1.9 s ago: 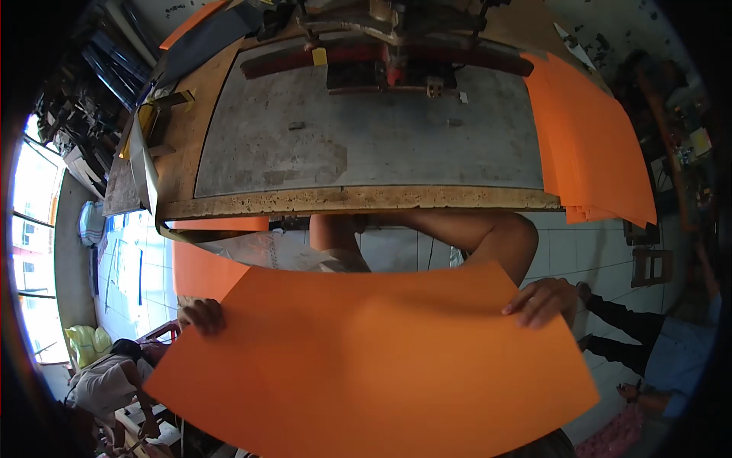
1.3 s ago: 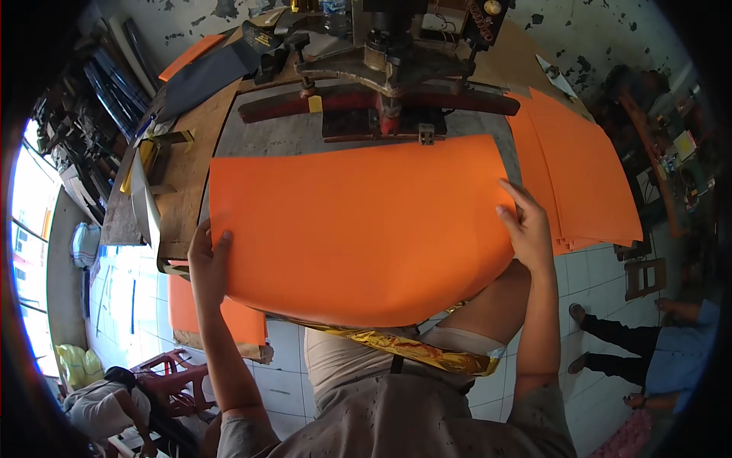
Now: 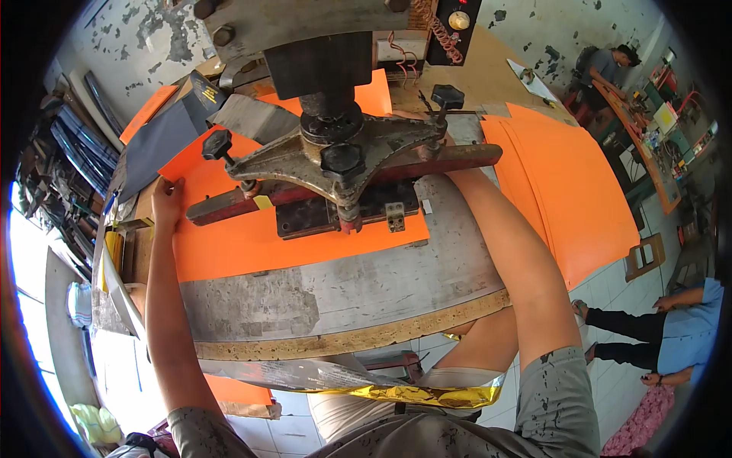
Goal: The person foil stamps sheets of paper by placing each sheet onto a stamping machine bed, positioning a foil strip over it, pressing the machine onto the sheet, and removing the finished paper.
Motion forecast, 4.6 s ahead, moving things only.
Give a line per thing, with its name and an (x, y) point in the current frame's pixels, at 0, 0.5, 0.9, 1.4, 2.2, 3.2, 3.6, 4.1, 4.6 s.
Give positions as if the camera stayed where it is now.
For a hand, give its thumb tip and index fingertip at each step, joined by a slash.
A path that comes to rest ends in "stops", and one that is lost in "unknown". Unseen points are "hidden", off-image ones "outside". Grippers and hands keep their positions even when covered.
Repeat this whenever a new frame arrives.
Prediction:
left hand: (180, 177)/(179, 177) (178, 183)/(172, 178) (209, 277)/(199, 255) (241, 297)/(226, 269) (248, 297)/(229, 266) (255, 295)/(243, 264) (256, 297)/(244, 266) (256, 294)/(244, 265) (217, 367)/(208, 364)
right hand: (407, 144)/(406, 128) (408, 140)/(405, 124) (448, 229)/(445, 199) (430, 270)/(431, 231) (429, 268)/(427, 232) (432, 266)/(433, 224) (434, 264)/(435, 223) (434, 264)/(435, 223) (418, 369)/(417, 362)

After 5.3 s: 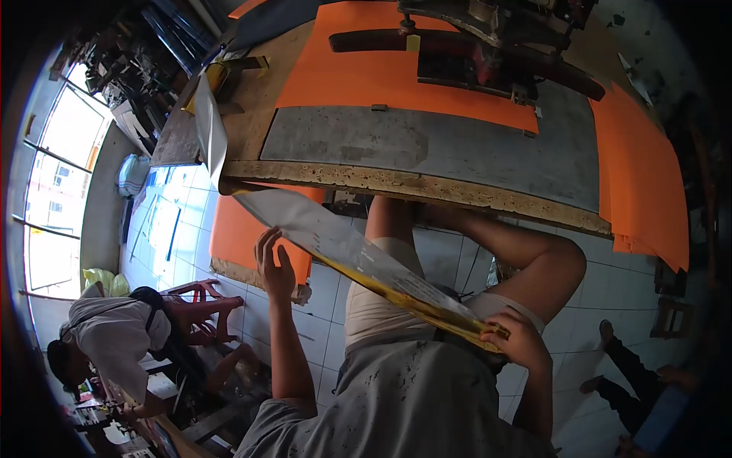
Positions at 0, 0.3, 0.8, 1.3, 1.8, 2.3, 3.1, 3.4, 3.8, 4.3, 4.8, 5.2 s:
gold foil strip: (337, 246) (328, 256) (396, 246) (415, 166) (446, 132) (425, 90) (398, 90) (398, 90) (404, 80) (405, 77) (405, 77) (426, 85)
left hand: (281, 245)/(278, 232) (269, 247)/(269, 233) (303, 181)/(304, 149) (286, 109)/(275, 78) (309, 102)/(307, 79) (338, 75)/(331, 56) (350, 72)/(350, 56) (351, 71)/(351, 59) (319, 71)/(319, 49) (375, 211)/(346, 175) stops
right hand: (482, 338)/(488, 322) (517, 368)/(528, 356) (607, 343)/(607, 338) (629, 276)/(630, 283) (659, 204)/(664, 213) (645, 134)/(651, 143) (647, 134)/(651, 144) (647, 134)/(651, 144) (670, 126)/(671, 128) (578, 183)/(580, 179) (555, 154)/(559, 139) (551, 139)/(554, 126)

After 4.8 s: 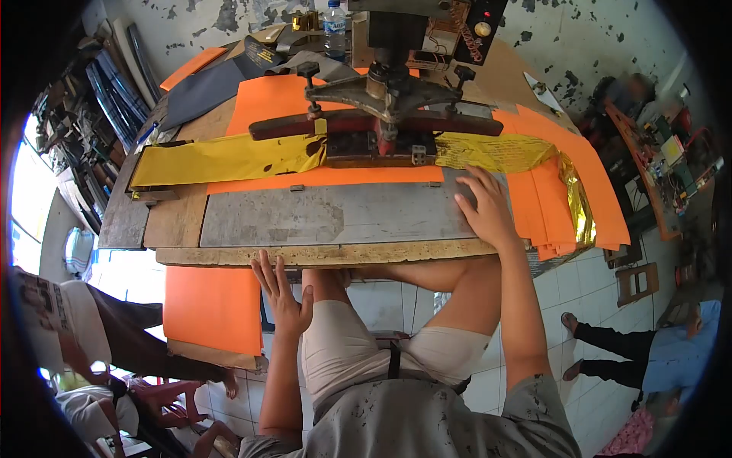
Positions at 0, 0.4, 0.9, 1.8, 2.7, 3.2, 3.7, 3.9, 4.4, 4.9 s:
orange paper sheet: (297, 109) (297, 109) (297, 109) (297, 109) (297, 109) (297, 109) (297, 109) (297, 109) (297, 109) (316, 141)
gold foil strip: (318, 155) (337, 158) (346, 160) (352, 251) (322, 241) (325, 343) (307, 352) (306, 352) (316, 348) (333, 327)
left hand: (310, 284)/(277, 255) (308, 284)/(278, 255) (304, 286)/(276, 259) (440, 298)/(454, 296) (441, 317)/(448, 302) (211, 371)/(213, 333) (185, 347)/(169, 336) (186, 338)/(192, 340) (172, 262)/(163, 249) (229, 177)/(210, 171)
right hand: (461, 196)/(463, 182) (456, 183)/(457, 171) (467, 174)/(465, 158) (460, 348)/(457, 334) (481, 298)/(481, 289) (452, 304)/(460, 285) (455, 278)/(485, 253) (456, 278)/(485, 254) (465, 219)/(474, 208) (431, 176)/(449, 176)

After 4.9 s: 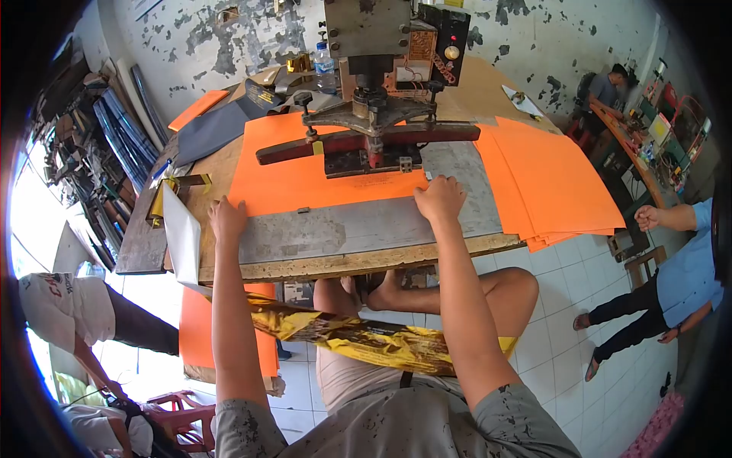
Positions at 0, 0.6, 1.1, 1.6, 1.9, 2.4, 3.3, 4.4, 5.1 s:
orange paper sheet: (317, 167) (318, 165) (361, 247) (374, 260) (482, 252) (544, 185) (543, 178) stops
orange paper sheet: (204, 330) (204, 330) (204, 330) (204, 330) (204, 330) (204, 330) (204, 330) (236, 381) (331, 244)
left hand: (242, 203)/(224, 199) (224, 182)/(212, 176) (246, 322)/(228, 289) (244, 320)/(237, 292) (383, 354)/(382, 328) (491, 279)/(488, 262) (274, 350)/(261, 343) (260, 385)/(245, 378) (204, 324)/(196, 307)
right hand: (419, 189)/(436, 187) (426, 181)/(431, 173) (479, 298)/(472, 267) (486, 280)/(482, 254) (591, 277)/(588, 244) (591, 198)/(596, 181) (476, 268)/(489, 240) (273, 408)/(246, 356) (466, 185)/(440, 184)

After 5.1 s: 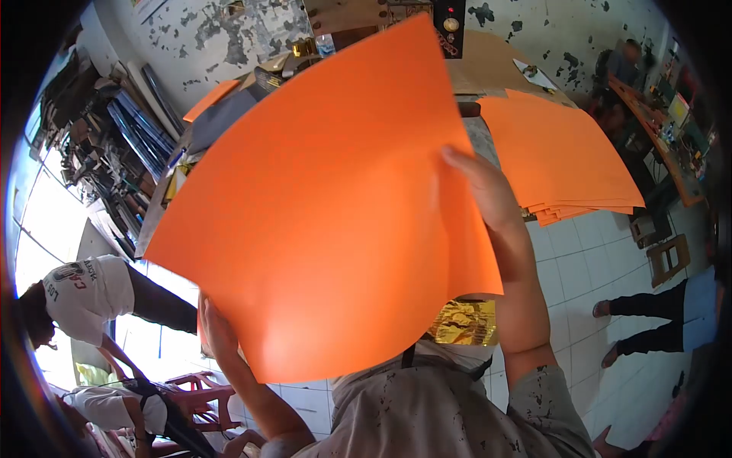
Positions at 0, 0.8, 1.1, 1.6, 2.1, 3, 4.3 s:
orange paper sheet: (332, 218) (371, 360) (377, 363) (372, 266) (366, 203) (315, 181) (317, 164)
left hand: (209, 296)/(204, 281) (233, 357)/(235, 347) (232, 352)/(234, 340) (250, 272)/(249, 264) (249, 179)/(251, 176) (247, 131)/(248, 132) (276, 193)/(271, 181)
right hand: (452, 148)/(427, 151) (518, 298)/(509, 315) (512, 305)/(507, 305) (492, 231)/(512, 198) (459, 149)/(452, 133) (413, 106)/(407, 92) (426, 175)/(429, 156)

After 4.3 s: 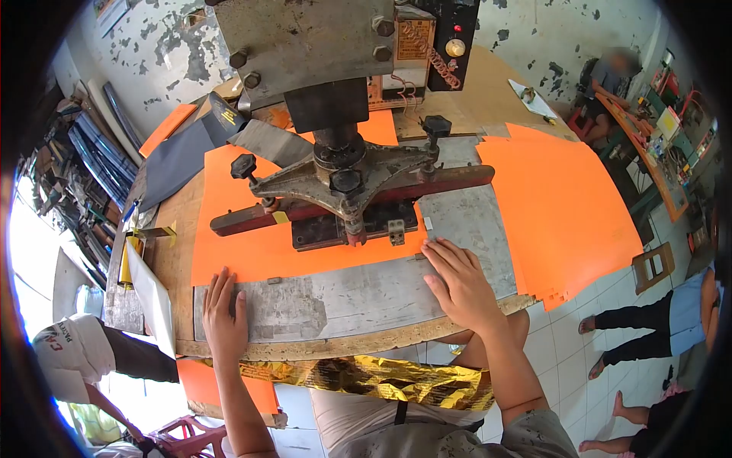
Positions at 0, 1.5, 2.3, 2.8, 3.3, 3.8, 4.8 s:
gold foil strip: (349, 376) (349, 376) (349, 376) (349, 376) (349, 376) (332, 376) (346, 307)
left hand: (239, 296)/(230, 276) (270, 300)/(267, 270) (276, 302)/(268, 271) (278, 302)/(270, 271) (265, 307)/(256, 283) (235, 372)/(224, 375) (234, 354)/(217, 337)

